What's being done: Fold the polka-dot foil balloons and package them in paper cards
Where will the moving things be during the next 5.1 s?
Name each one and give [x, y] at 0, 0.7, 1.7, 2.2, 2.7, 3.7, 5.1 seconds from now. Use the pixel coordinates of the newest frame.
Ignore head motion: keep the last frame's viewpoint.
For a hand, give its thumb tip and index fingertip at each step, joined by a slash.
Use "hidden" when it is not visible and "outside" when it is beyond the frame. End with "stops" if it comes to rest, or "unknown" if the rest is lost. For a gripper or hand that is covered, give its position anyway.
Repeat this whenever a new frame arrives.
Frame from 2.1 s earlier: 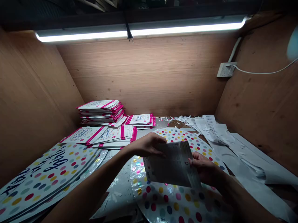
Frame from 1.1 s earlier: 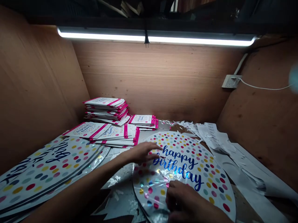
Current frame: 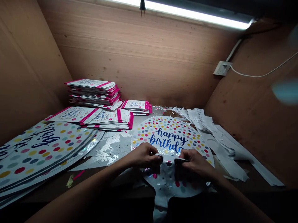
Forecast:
polka-dot foil birthday balloon: [170, 149] [169, 147] [172, 133] [170, 132] [182, 114] [170, 158] [167, 144]
left hand: [162, 158]/[157, 162] [159, 176]/[169, 167] [155, 140]/[149, 129] [175, 148]/[174, 134] [170, 107]/[171, 108] [158, 174]/[169, 177] [152, 151]/[153, 140]
right hand: [178, 164]/[182, 165] [175, 139]/[177, 143] [196, 135]/[192, 132] [196, 136]/[195, 131] [185, 159]/[181, 151] [193, 161]/[185, 157] [180, 138]/[180, 134]

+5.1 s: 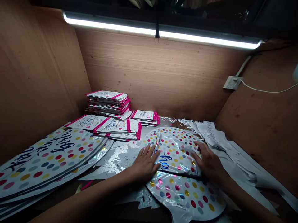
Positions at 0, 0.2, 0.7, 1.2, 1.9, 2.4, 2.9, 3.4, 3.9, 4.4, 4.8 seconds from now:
polka-dot foil birthday balloon: [176, 158] [172, 154] [177, 153] [169, 156] [166, 150] [169, 150] [175, 151] [168, 180] [167, 165] [168, 152] [171, 153]
left hand: [160, 165]/[161, 152] [160, 154]/[158, 145] [170, 133]/[164, 133] [155, 160]/[161, 158] [153, 149]/[152, 142] [167, 152]/[162, 139] [168, 152]/[164, 139] [165, 165]/[173, 155] [158, 181]/[162, 173] [162, 161]/[162, 144] [167, 166]/[167, 149]
right hand: [190, 153]/[189, 148] [183, 160]/[180, 158] [176, 142]/[178, 133] [183, 161]/[175, 158] [180, 150]/[178, 140] [178, 149]/[174, 142] [183, 147]/[180, 143] [181, 174]/[170, 165] [178, 167]/[172, 169] [174, 155]/[177, 138] [176, 161]/[173, 146]

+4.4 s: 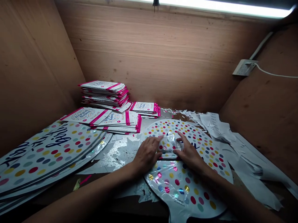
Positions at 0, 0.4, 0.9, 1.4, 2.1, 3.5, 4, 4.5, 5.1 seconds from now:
pink and white paper card package: [85, 115] [85, 115] [85, 115] [85, 115] [93, 115] [175, 128] [173, 142] [159, 123] [162, 127]
polka-dot foil birthday balloon: [169, 146] [172, 147] [180, 145] [176, 144] [177, 153] [183, 143] [181, 160] [196, 129] [194, 133]
left hand: [162, 156]/[163, 138] [168, 160]/[168, 143] [172, 150]/[168, 156] [164, 136]/[162, 147] [96, 107]/[94, 107] [169, 128]/[176, 119] [172, 149]/[187, 134] [165, 138]/[170, 111] [167, 140]/[177, 116]
right hand: [175, 149]/[179, 131] [177, 155]/[174, 140] [185, 150]/[181, 144] [183, 146]/[178, 146] [183, 159]/[181, 157] [188, 143]/[183, 145] [190, 156]/[185, 156] [203, 130]/[200, 127] [197, 133]/[194, 131]

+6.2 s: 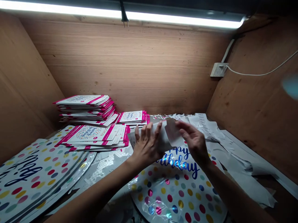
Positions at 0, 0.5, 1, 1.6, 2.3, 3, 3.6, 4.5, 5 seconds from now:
pink and white paper card package: [156, 138] [165, 164] [170, 173] [172, 174] [164, 162] [164, 185] [161, 187] [188, 221] outside
left hand: [164, 152]/[160, 123] [165, 142]/[164, 140] [168, 149]/[163, 154] [168, 151]/[165, 157] [161, 146]/[161, 138] [158, 160]/[163, 143] [162, 177]/[157, 143] [169, 186]/[167, 153] [164, 178]/[164, 160]
right hand: [176, 135]/[177, 126] [173, 138]/[174, 130] [169, 145]/[166, 146] [172, 146]/[170, 148] unknown

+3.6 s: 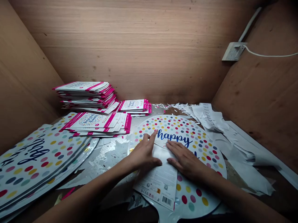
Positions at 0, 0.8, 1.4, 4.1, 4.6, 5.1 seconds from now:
pink and white paper card package: [158, 175] [156, 181] [156, 172] [134, 103] stops
left hand: [161, 164]/[157, 131] [168, 172]/[167, 142] [162, 165]/[164, 148] unknown
right hand: [169, 159]/[166, 144] [180, 163]/[170, 147] [180, 163]/[170, 159] outside outside outside

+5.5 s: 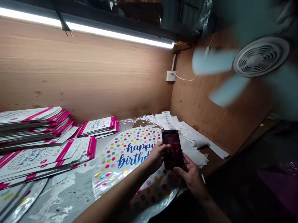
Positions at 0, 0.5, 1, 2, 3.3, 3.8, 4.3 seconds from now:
polka-dot foil birthday balloon: [136, 162] [136, 162] [136, 162] [136, 162] [136, 162] [127, 174] [139, 170]
black smartphone: [173, 149] [173, 150] [173, 151] [171, 154] [182, 160] stops
left hand: [173, 145]/[173, 144] [177, 153]/[175, 146] [175, 150]/[174, 146] [172, 143]/[173, 147] [115, 199]/[120, 171] [101, 206]/[112, 184] unknown
right hand: [175, 167]/[176, 151] [175, 169]/[178, 153] [175, 169]/[177, 154] [173, 172]/[176, 155] [171, 182]/[171, 174] [135, 179]/[143, 182] [167, 174]/[159, 169]

